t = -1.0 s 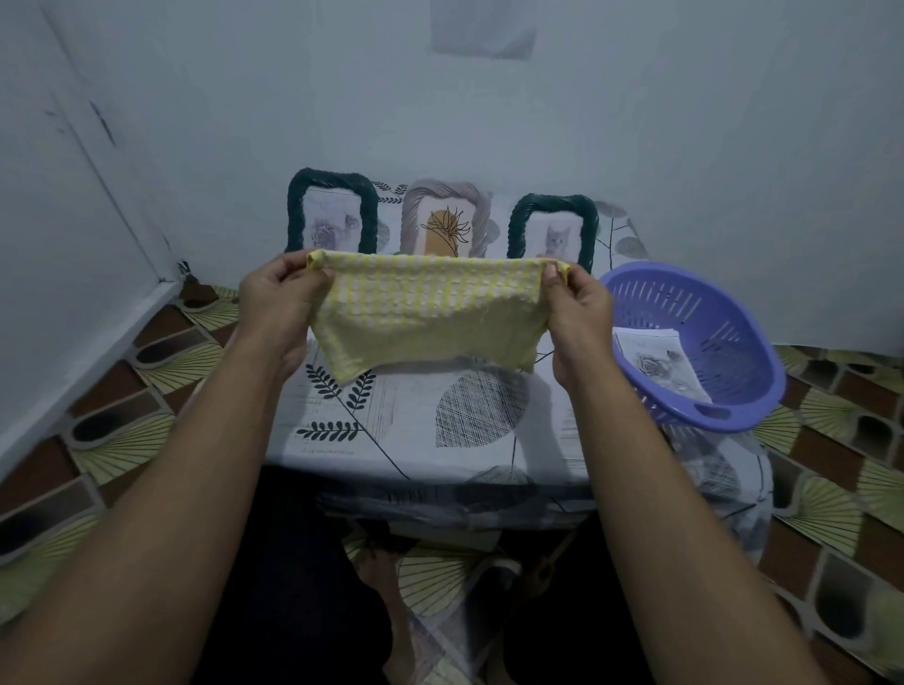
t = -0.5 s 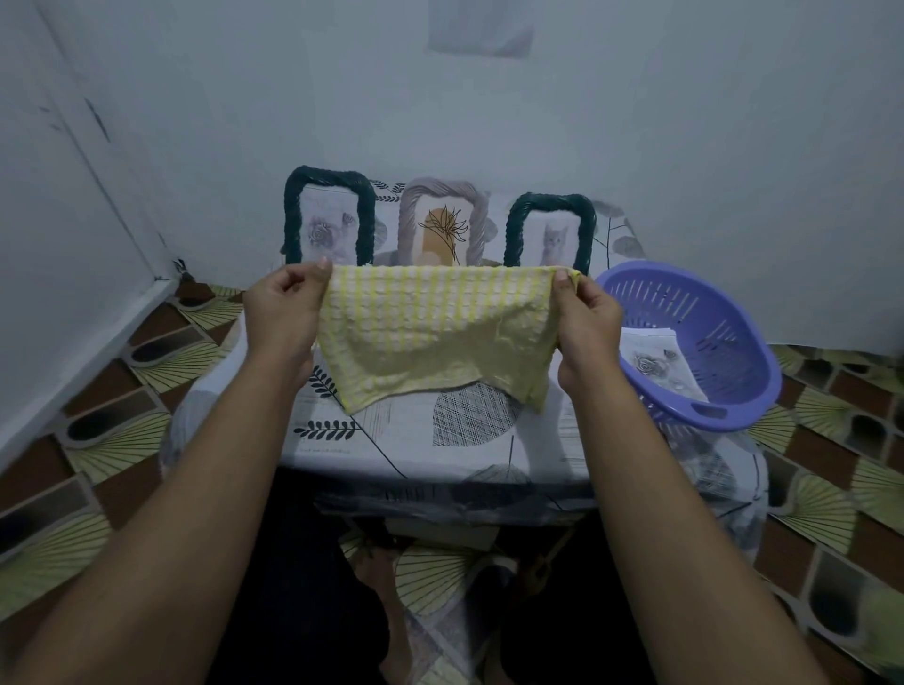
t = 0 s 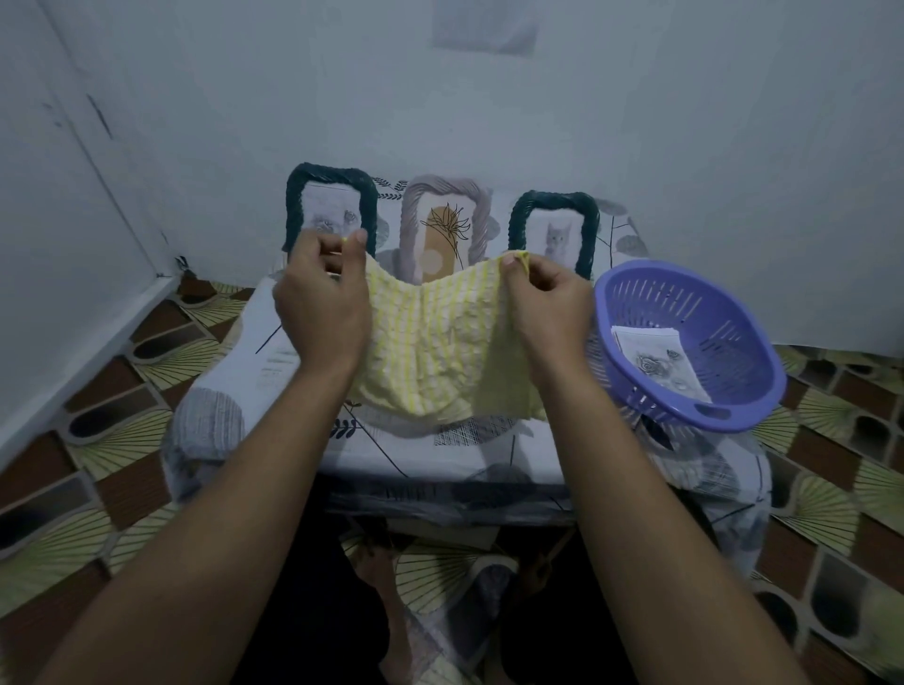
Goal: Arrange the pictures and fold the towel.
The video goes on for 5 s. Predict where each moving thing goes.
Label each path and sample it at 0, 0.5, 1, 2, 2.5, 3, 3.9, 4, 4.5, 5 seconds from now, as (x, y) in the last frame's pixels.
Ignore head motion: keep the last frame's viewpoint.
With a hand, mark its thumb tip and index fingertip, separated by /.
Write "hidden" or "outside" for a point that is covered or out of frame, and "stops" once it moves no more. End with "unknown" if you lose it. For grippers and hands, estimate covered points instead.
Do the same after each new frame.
yellow checkered towel: (438, 349) (440, 371) (433, 360) (388, 351) (393, 357) (413, 361) (405, 340) (399, 338) (401, 320) (435, 350)
left hand: (354, 225)/(345, 250) (374, 276)/(357, 266) (444, 269)/(436, 260) (375, 276)/(375, 253) (369, 294)/(364, 269) (401, 299)/(421, 260) (373, 250)/(378, 258) (365, 246)/(372, 254) (344, 249)/(356, 256) (429, 274)/(434, 276)
right hand: (509, 253)/(497, 263) (521, 273)/(544, 279) (447, 281)/(452, 282) (445, 323)/(443, 304) (458, 315)/(457, 313) (443, 303)/(455, 264) (463, 356)/(471, 353) (470, 366)/(482, 344) (498, 343)/(516, 326) (457, 304)/(461, 281)

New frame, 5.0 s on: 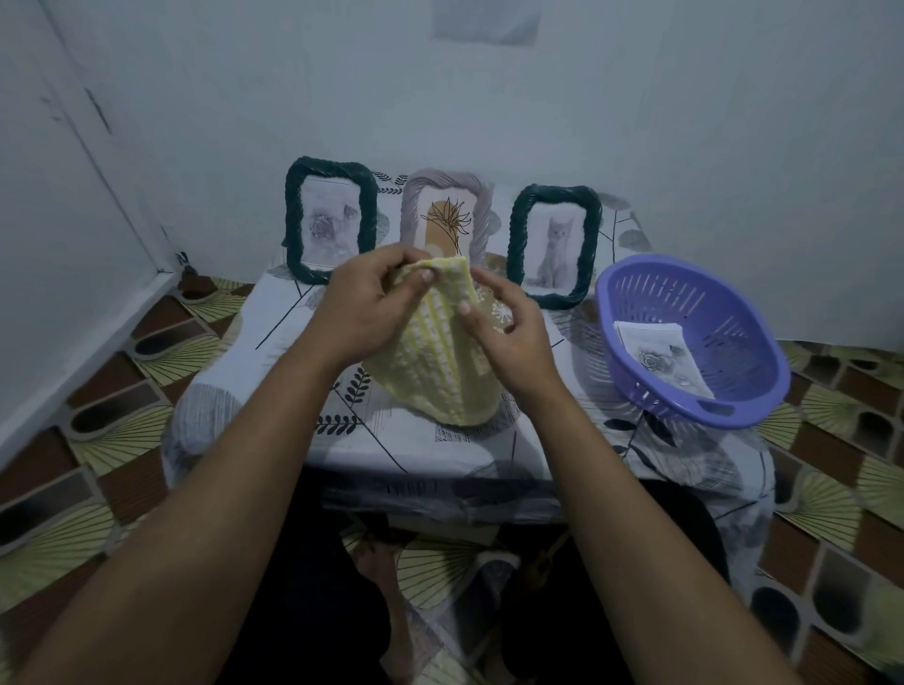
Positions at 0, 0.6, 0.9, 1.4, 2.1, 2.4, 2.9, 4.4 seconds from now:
yellow checkered towel: (435, 346) (443, 307) (443, 268) (444, 377) (437, 371) (439, 370) (444, 375) (342, 370)
left hand: (429, 269)/(434, 271) (396, 278)/(389, 275) (402, 276)/(402, 254) (419, 379)/(414, 382) (409, 337)/(384, 361) (391, 347)/(376, 324) (436, 364)/(423, 332) (316, 347)/(320, 367)
right hand: (458, 299)/(462, 276) (489, 262)/(482, 267) (488, 261)/(482, 269) (495, 362)/(492, 376) (487, 348)/(492, 365) (489, 337)/(499, 334) (463, 346)/(463, 325) (376, 317)/(374, 309)

